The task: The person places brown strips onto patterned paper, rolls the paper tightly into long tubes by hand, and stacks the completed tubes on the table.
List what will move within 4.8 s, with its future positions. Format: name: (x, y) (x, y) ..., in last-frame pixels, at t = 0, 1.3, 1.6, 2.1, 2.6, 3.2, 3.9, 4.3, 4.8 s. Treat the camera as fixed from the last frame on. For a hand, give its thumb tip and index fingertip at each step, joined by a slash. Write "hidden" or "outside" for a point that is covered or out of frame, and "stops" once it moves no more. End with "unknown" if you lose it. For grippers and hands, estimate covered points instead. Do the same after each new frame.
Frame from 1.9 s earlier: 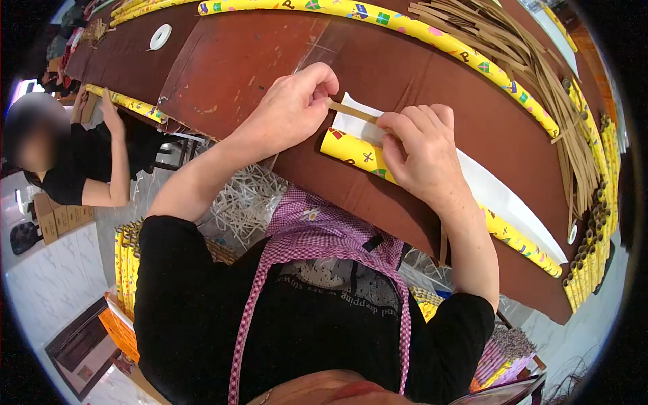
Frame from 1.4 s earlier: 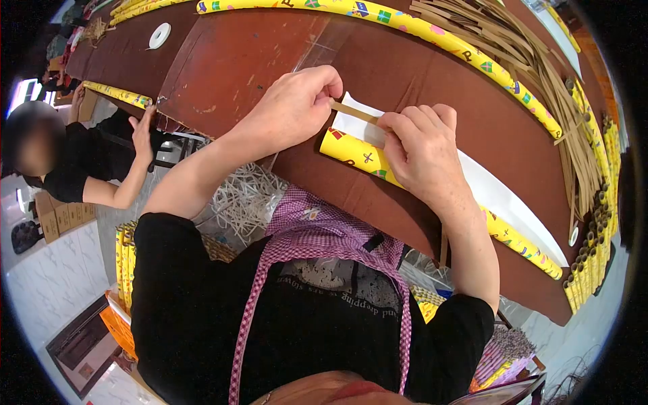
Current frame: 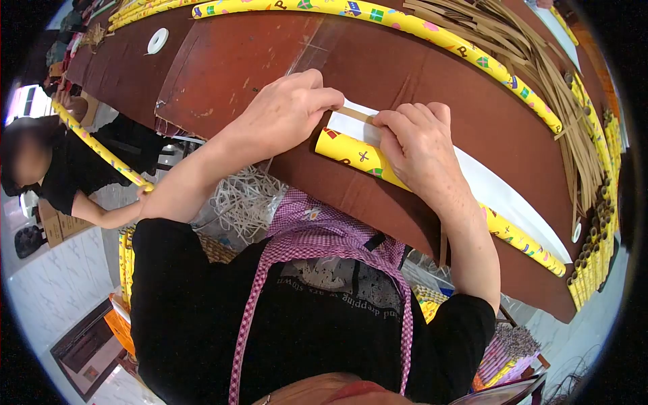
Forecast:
yellow patterned paper roll: (446, 194) (459, 201) (451, 201) (459, 200) (465, 205) (454, 209) (441, 211) (453, 207) (453, 207)
brown paper strip: (359, 116) (373, 121) (377, 123) (435, 143) (468, 167) (468, 165) (454, 157) (457, 158) (468, 164)
left hand: (321, 103)/(332, 104) (352, 160)/(359, 131) (351, 162)/(357, 132) (351, 159)/(356, 132) (347, 160)/(358, 129) (342, 162)/(358, 125) (349, 163)/(359, 126) (363, 182)/(365, 123) (367, 173)/(380, 126)
right hand: (389, 133)/(381, 124) (394, 131)/(386, 125) (400, 136)/(396, 126) (467, 164)/(461, 153) (501, 200)/(497, 186) (498, 192)/(495, 179) stops

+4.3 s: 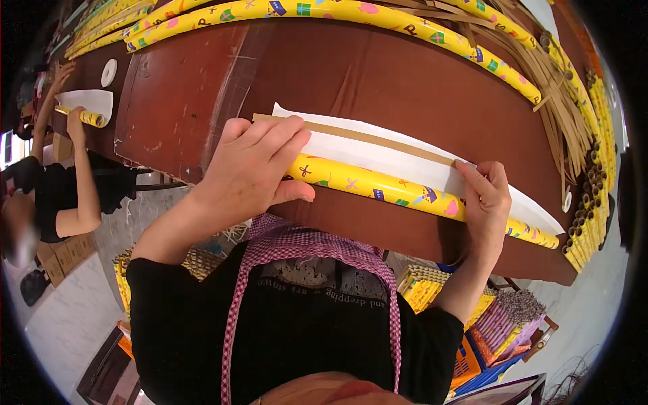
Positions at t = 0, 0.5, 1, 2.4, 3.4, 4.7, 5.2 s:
brown paper strip: (415, 151) (429, 156) (437, 158) (452, 165) (473, 175) (489, 182) (484, 179)
left hand: (309, 196)/(302, 134) (314, 185)/(321, 132) (314, 181)/(333, 130) (413, 201)/(434, 159) (437, 213)/(446, 165) (432, 211)/(452, 165) (435, 213)/(455, 166)
right hand: (467, 177)/(463, 163) (467, 176)/(464, 163) (466, 178)/(463, 166) (470, 178)/(464, 165) (492, 180)/(489, 162) (527, 202)/(528, 201) (527, 201)/(528, 199)

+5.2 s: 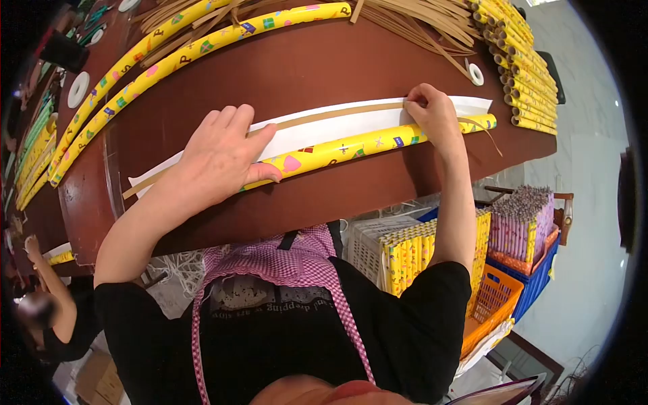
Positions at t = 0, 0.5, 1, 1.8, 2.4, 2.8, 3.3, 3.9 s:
yellow patterned paper roll: (329, 153) (329, 153) (329, 153) (329, 153) (301, 141) (284, 138) (230, 162) (234, 161)
brown paper strip: (324, 115) (324, 115) (331, 114) (391, 105) (279, 111) (271, 110) (215, 136) (200, 148)
left hand: (275, 178)/(266, 127) (270, 168)/(274, 134) (292, 152)/(296, 123) (373, 129)/(378, 110) (223, 206)/(205, 189) (182, 206)/(172, 193) (121, 220)/(112, 203) (274, 182)/(264, 154)
right hand: (409, 101)/(412, 99) (410, 100)/(413, 98) (411, 101)/(413, 99) (410, 101)/(411, 99) (408, 98)/(413, 98) (387, 100)/(392, 97) (311, 114)/(315, 114) (295, 119)/(302, 120)

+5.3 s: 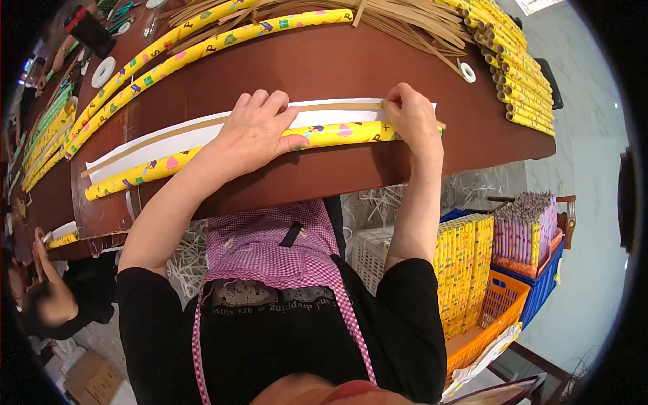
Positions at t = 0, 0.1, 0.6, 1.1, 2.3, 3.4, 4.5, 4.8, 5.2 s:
yellow patterned paper roll: (265, 140) (267, 140) (272, 139) (273, 140) (286, 142) (318, 137) (309, 138) stops
brown paper strip: (263, 111) (265, 112) (270, 109) (271, 110) (287, 108) (311, 111) (306, 113) stops
left hand: (302, 143)/(290, 114) (301, 143)/(292, 114) (302, 143)/(292, 112) (301, 144)/(293, 111) (321, 129)/(321, 108) (401, 131)/(391, 108) (402, 132)/(391, 110) (401, 132)/(388, 110) (397, 132)/(389, 110)
right hand: (389, 101)/(394, 97) (399, 102)/(402, 99) (403, 101)/(407, 100) (401, 102)/(403, 101) (406, 101)/(404, 102) (404, 101)/(404, 104) (440, 112)/(440, 107) (438, 108)/(439, 104) (436, 107)/(436, 104)

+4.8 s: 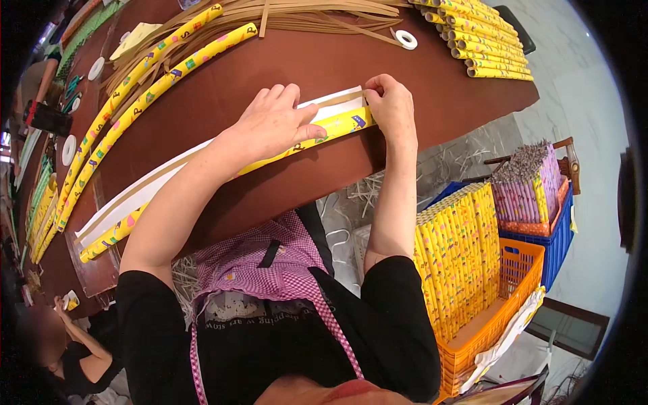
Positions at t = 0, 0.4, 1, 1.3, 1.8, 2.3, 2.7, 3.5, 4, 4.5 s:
yellow patterned paper roll: (238, 167) (236, 168) (243, 164) (244, 161) (237, 163) (226, 167) (201, 182) (174, 197) stops
brown paper strip: (225, 145) (223, 145) (230, 141) (231, 140) (224, 146) (213, 147) (197, 152) (161, 171) stops
left hand: (322, 133)/(311, 113) (319, 135)/(310, 113) (324, 129)/(320, 111) (339, 120)/(339, 105) (349, 103)/(353, 97) (332, 87)/(333, 81) (164, 198)/(159, 188) (162, 209)/(154, 198) stops
right hand: (370, 90)/(372, 85) (368, 89)/(368, 86) (368, 90)/(366, 92) (368, 91)/(366, 91) (370, 90)/(368, 88) (373, 89)/(371, 86) (371, 87)/(373, 84) (220, 171)/(218, 157) (229, 122)/(224, 118) (220, 130)/(222, 126)

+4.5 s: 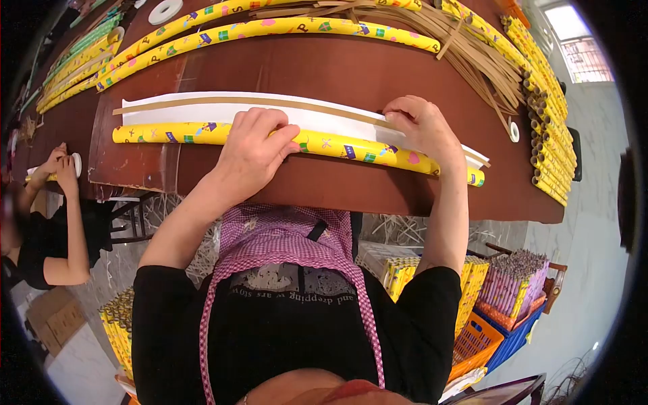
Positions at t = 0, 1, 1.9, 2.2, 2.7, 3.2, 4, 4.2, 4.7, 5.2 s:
yellow patterned paper roll: (306, 141) (303, 135) (305, 129) (307, 130) (312, 134) (362, 144) (333, 136) (352, 140) stops
left hand: (290, 147)/(292, 132) (291, 137)/(289, 130) (288, 130)/(289, 125) (286, 130)/(286, 124) (316, 147)/(327, 126) (325, 149)/(342, 128) (322, 155)/(338, 133) stops
right hand: (393, 116)/(391, 113) (352, 106)/(347, 104) (354, 113)/(351, 112) (356, 140)/(351, 127) (352, 151)/(348, 135) (352, 154)/(353, 140) (447, 161)/(454, 152) (508, 189)/(507, 184) (485, 166)/(495, 171) (483, 169)/(491, 165)

